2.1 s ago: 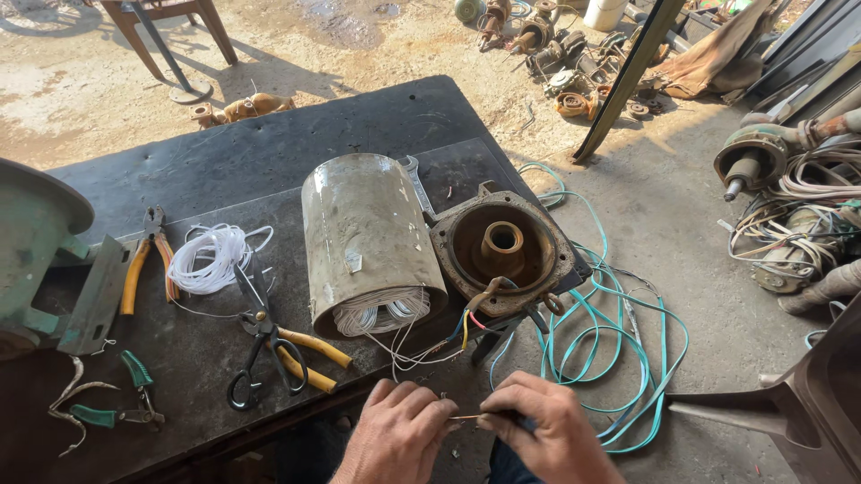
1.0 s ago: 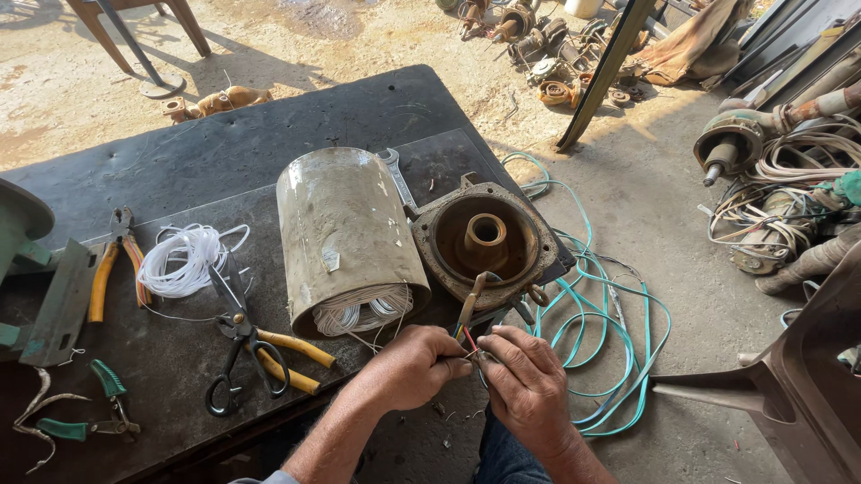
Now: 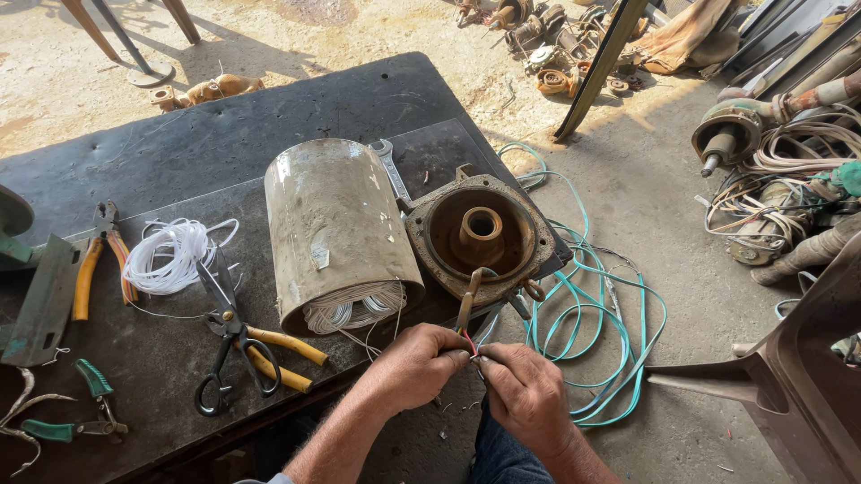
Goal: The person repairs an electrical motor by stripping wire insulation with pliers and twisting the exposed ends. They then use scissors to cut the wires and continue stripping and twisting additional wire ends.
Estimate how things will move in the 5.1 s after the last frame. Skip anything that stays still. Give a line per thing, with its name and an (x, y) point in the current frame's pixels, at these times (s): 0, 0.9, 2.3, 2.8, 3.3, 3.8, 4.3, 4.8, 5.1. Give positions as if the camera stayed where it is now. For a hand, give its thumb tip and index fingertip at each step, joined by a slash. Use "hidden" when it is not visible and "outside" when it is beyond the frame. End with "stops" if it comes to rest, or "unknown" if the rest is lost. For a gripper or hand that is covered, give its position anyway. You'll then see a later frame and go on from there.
thin motor lead wires: (472, 355) (474, 350) (475, 346) (477, 347) (479, 345) (477, 344) (475, 338) stops
left hand: (466, 356)/(472, 354) (465, 354)/(474, 348) (467, 351)/(476, 342) stops
right hand: (482, 364)/(483, 360) (491, 369)/(487, 344) (479, 360)/(484, 344) (493, 353)/(483, 344) (491, 346)/(487, 346) (485, 366)/(490, 343) (479, 313)/(467, 319) (482, 300)/(473, 314) (492, 349)/(497, 341)

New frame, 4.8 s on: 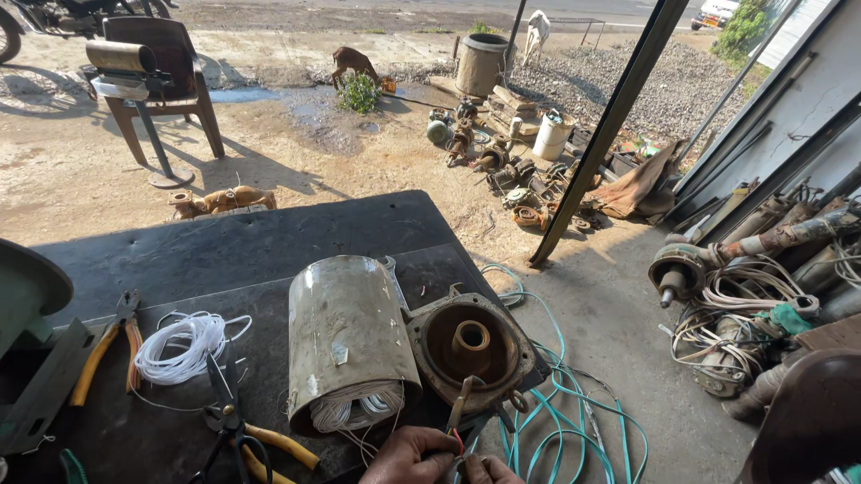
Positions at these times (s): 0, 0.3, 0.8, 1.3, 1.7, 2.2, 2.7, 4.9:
thin motor lead wires: (459, 456) (463, 453) (468, 455) (470, 453) (468, 454) (475, 452) (434, 461) (434, 461)
left hand: (451, 460)/(461, 452) (454, 459)/(464, 450) (460, 460)/(469, 451) (460, 456)/(470, 448) (459, 457)/(469, 447) (466, 457)/(474, 446) (318, 480)/(301, 457) unknown
right hand: (468, 413)/(458, 428) (479, 464)/(483, 457) (477, 466)/(483, 455) (482, 473)/(487, 457) (470, 473)/(479, 460) (476, 469)/(485, 467) (416, 466)/(417, 467) unknown

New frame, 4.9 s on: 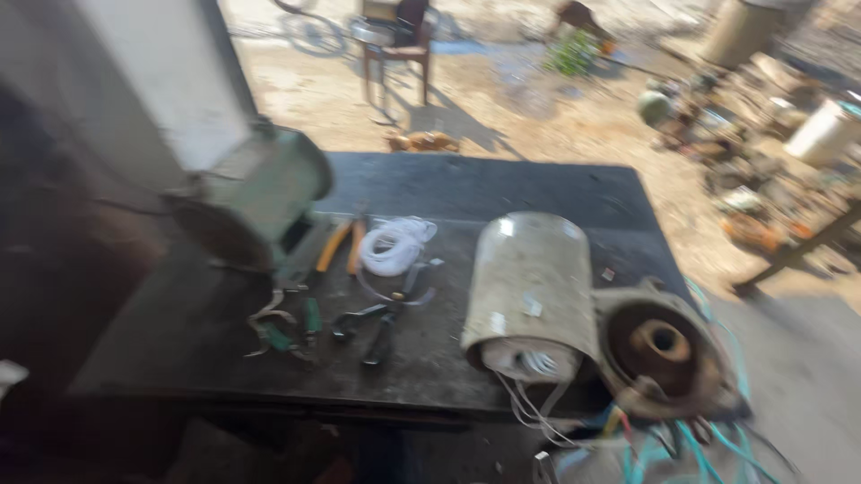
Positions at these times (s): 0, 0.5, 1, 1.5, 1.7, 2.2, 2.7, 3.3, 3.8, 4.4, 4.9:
thin motor lead wires: (572, 441) (572, 441) (592, 452) (587, 449) (584, 446) (583, 442) (584, 446) (586, 442) (588, 448) stops

